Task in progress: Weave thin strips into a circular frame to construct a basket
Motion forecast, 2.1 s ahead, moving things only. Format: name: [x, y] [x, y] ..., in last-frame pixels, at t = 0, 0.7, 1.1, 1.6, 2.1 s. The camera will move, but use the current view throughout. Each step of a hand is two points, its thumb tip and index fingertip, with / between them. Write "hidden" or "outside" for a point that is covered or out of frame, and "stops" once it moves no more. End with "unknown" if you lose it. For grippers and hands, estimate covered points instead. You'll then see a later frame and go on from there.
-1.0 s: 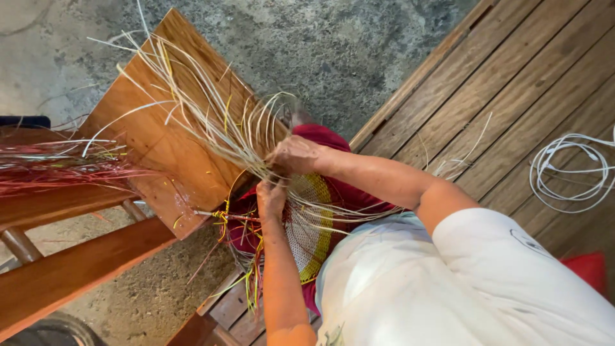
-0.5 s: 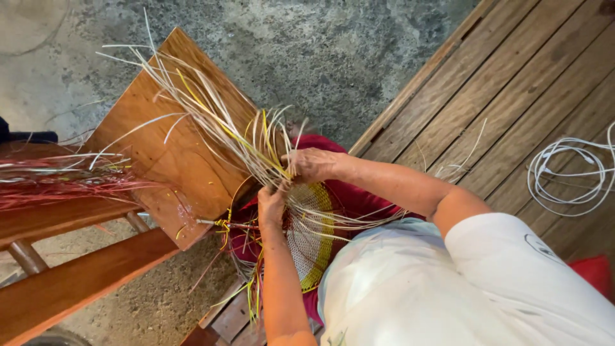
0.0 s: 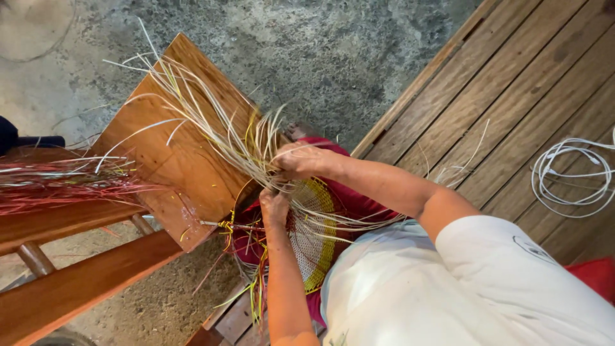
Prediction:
right hand: [279, 181]/[281, 171] [291, 179]/[292, 172] [286, 175]/[287, 167] [292, 175]/[291, 167] [290, 176]/[293, 170]

